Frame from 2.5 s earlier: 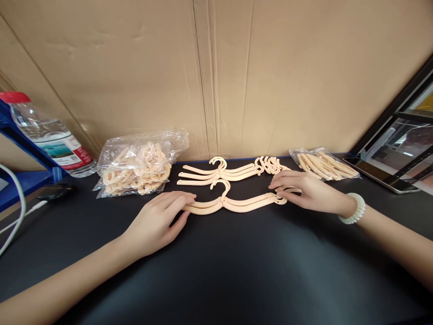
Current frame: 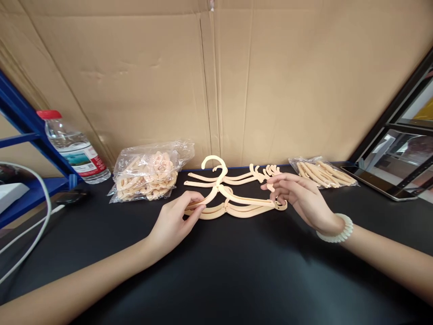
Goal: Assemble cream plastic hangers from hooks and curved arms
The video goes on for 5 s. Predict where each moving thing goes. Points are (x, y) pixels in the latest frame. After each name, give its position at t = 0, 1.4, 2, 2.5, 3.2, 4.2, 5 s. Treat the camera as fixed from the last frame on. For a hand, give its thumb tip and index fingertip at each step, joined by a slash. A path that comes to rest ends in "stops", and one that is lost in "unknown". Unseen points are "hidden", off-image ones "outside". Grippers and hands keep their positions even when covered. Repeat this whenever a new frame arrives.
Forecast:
cream plastic hanger with hook: (218, 184) (217, 190) (217, 193) (218, 193) (217, 186) (225, 218) (225, 214)
cream curved hanger arm: (271, 187) (278, 183) (275, 184) (277, 183) (286, 180) (289, 208) (290, 204)
left hand: (202, 206)/(201, 204) (202, 209)/(202, 204) (203, 209)/(203, 205) (204, 211)/(204, 207) (203, 210)/(203, 207) (199, 223)/(202, 229) (204, 225)/(215, 209)
right hand: (276, 179)/(270, 184) (275, 195)/(276, 199) (274, 198)/(276, 203) (272, 198)/(280, 203) (275, 194)/(278, 199) (293, 207)/(296, 208) (265, 221)/(254, 198)

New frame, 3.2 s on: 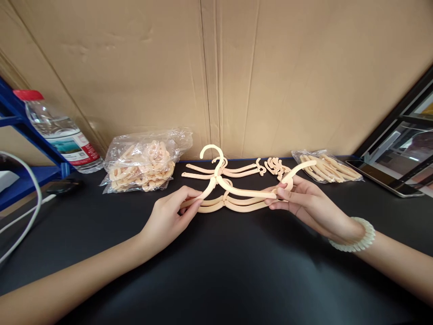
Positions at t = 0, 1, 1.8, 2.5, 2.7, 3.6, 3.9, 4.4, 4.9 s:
cream plastic hanger with hook: (216, 178) (224, 211) (224, 207) (226, 203) stops
cream curved hanger arm: (292, 173) (293, 203) (293, 199) (293, 195) stops
left hand: (201, 203)/(201, 200) (197, 216)/(200, 222) (202, 219)/(214, 202) (202, 216)/(211, 202) (208, 223)/(215, 196) (202, 214)/(209, 191) (182, 192)/(187, 186) (184, 194)/(188, 188) (185, 194)/(189, 190)
right hand: (279, 188)/(282, 193) (297, 202)/(298, 202) (266, 215)/(255, 191) (266, 215)/(255, 193) (266, 222)/(254, 190) (276, 192)/(265, 170) (309, 156)/(296, 160) (298, 164)/(292, 165) (287, 171)/(281, 166)

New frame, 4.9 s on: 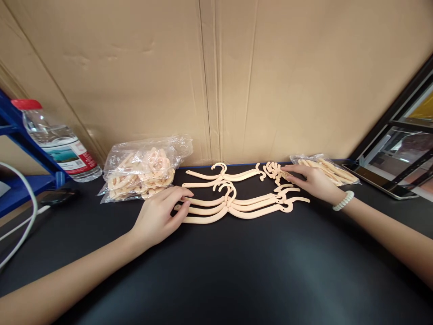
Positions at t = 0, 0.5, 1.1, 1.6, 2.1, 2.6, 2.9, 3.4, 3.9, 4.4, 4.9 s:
cream plastic hanger with hook: (221, 180) (221, 180) (221, 180) (222, 178) (224, 170) (219, 188) (221, 190) (223, 199) (225, 200) (224, 203) (222, 199)
cream curved hanger arm: (286, 175) (281, 177) (281, 177) (296, 166) (297, 158) (272, 172) (293, 168) (292, 180) (288, 184) stops
left hand: (187, 202)/(191, 197) (183, 201)/(188, 197) (189, 197)/(196, 186) (207, 182)/(207, 186) (204, 183)/(204, 184) (203, 212)/(205, 205) (204, 214)/(209, 203) (204, 216)/(209, 209) stops
right hand: (287, 175)/(280, 170) (284, 179)/(278, 173) (284, 178)/(278, 177) (290, 166)/(283, 163) (304, 158)/(304, 154) (287, 182)/(284, 169) (284, 188)/(286, 187) (284, 192)/(284, 197) (284, 194)/(283, 197) (281, 197)/(281, 202) (282, 200)/(284, 204)

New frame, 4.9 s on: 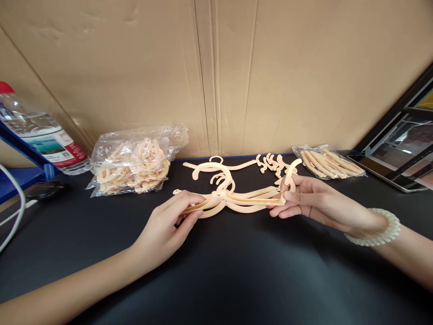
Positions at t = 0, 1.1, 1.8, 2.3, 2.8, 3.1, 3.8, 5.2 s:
cream plastic hanger with hook: (219, 194) (211, 179) (227, 213) (226, 210) (224, 205) stops
cream curved hanger arm: (289, 177) (303, 173) (298, 202) (293, 197) (300, 188) stops
left hand: (199, 212)/(206, 206) (193, 206)/(201, 198) (200, 225)/(207, 227) (197, 220)/(211, 202) (201, 228)/(209, 196) (202, 224)/(210, 193) stops
right hand: (284, 195)/(286, 199) (312, 167)/(309, 169) (300, 200)/(299, 201) (286, 195)/(275, 181) unknown

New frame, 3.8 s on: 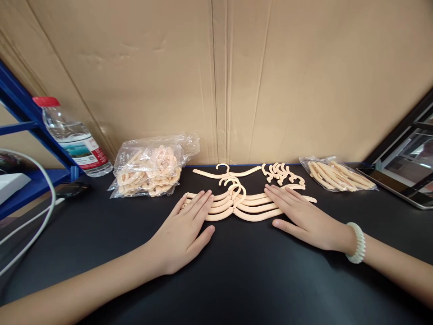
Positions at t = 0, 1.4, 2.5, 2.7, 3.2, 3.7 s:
left hand: (212, 228)/(217, 198) (211, 230)/(216, 199) (204, 226)/(215, 225) (206, 228)/(216, 226) (208, 206)/(214, 200) (209, 180)/(217, 178)
right hand: (273, 222)/(262, 191) (277, 212)/(265, 194) (298, 183)/(289, 180) (297, 185)/(288, 181) (289, 181)/(279, 177) (274, 179)/(263, 182)

